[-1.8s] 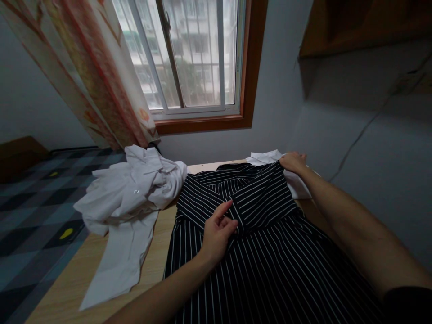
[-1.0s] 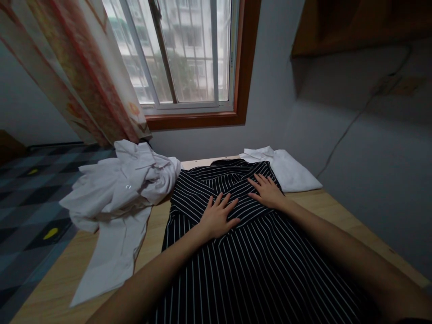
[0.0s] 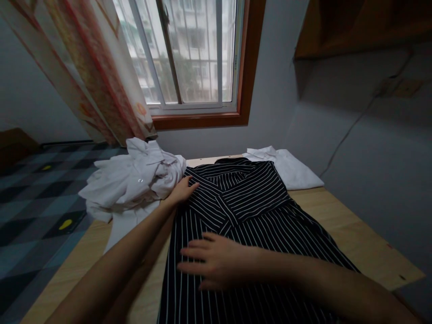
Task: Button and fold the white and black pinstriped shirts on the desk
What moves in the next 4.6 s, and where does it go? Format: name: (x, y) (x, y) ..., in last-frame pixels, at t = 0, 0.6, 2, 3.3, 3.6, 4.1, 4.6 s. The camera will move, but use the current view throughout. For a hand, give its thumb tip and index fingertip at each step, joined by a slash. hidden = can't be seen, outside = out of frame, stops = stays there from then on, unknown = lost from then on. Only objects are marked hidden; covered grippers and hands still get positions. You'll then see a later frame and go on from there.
black pinstriped shirt: (243, 232) (246, 232) (264, 238) (243, 241) (243, 228) (247, 239) (242, 234)
left hand: (197, 183)/(193, 177) (195, 176)/(197, 169) (220, 172)/(217, 168) (210, 201)/(212, 191) (208, 216)/(214, 202) (208, 216)/(213, 200) (210, 221)/(214, 200)
right hand: (201, 285)/(184, 267) outside outside (215, 211)/(214, 199) (213, 320)/(189, 284) outside outside

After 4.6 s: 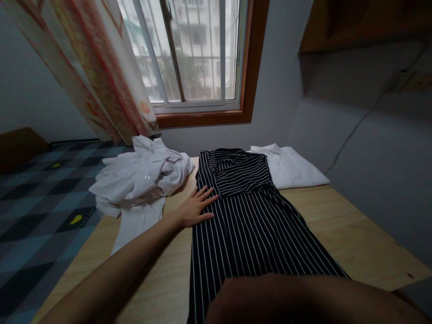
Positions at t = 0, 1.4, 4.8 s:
black pinstriped shirt: (246, 229) (246, 223) (228, 219)
left hand: (214, 217)/(219, 197) (238, 290)/(253, 259) (229, 161)/(233, 151)
right hand: outside (233, 196)/(231, 182) (251, 295)/(236, 275)

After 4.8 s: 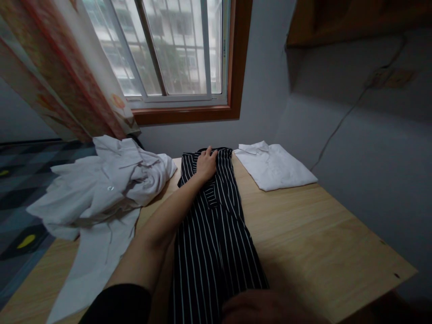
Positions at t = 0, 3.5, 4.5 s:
black pinstriped shirt: (213, 232) (217, 225) (218, 231)
left hand: (215, 163)/(219, 152) (183, 167)/(182, 167) (214, 194)/(211, 180)
right hand: outside/(221, 305) (238, 171)/(238, 166) (215, 199)/(216, 185)

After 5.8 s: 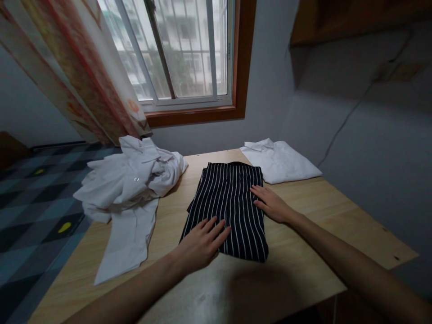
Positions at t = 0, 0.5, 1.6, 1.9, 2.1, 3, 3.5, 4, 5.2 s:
black pinstriped shirt: (228, 209) (229, 183) (219, 211) (219, 211) (223, 215) stops
left hand: (218, 250)/(231, 231) (218, 177)/(227, 172) (210, 260)/(221, 268) (217, 220)/(210, 200) (222, 235)/(219, 211) (191, 180)/(191, 174) (215, 192)/(207, 179) (210, 195)/(203, 182) (194, 191)/(194, 191)
right hand: (254, 202)/(248, 190) (264, 223)/(257, 221) (256, 181)/(259, 167) (227, 214)/(224, 196) (231, 222)/(230, 203) (232, 165)/(230, 166) (230, 172)/(229, 163) (240, 187)/(245, 175) (253, 190)/(251, 190)

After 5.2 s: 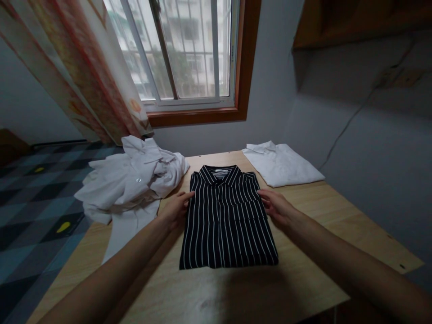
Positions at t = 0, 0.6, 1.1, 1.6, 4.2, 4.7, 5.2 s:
black pinstriped shirt: (227, 219) (247, 203) (297, 143) (279, 156) (276, 150) stops
white button-up shirt: (134, 174) (134, 174) (134, 174) (134, 174) (237, 208) (252, 191) (237, 190)
left hand: (196, 193)/(196, 193) (216, 198)/(217, 176) (261, 139)/(248, 120) (273, 168)/(265, 153) (212, 201)/(209, 183) (186, 191)/(186, 194) (109, 173)/(105, 174)
right hand: (255, 193)/(253, 193) (270, 189)/(260, 180) (312, 118)/(308, 107) (297, 161)/(302, 156) (250, 196)/(248, 190) (290, 168)/(268, 169) unknown

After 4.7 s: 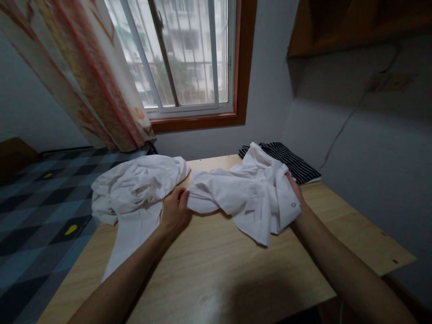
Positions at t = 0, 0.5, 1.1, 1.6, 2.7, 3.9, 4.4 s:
white button-up shirt: (250, 192) (236, 192) (238, 198) (235, 226) (205, 201) (228, 212) (242, 190)
left hand: (187, 193)/(187, 196) (118, 176)/(114, 177) (212, 217)/(215, 207) (274, 316)/(281, 322) (172, 158)/(171, 159) (219, 209)/(210, 188) (188, 180)/(196, 174)

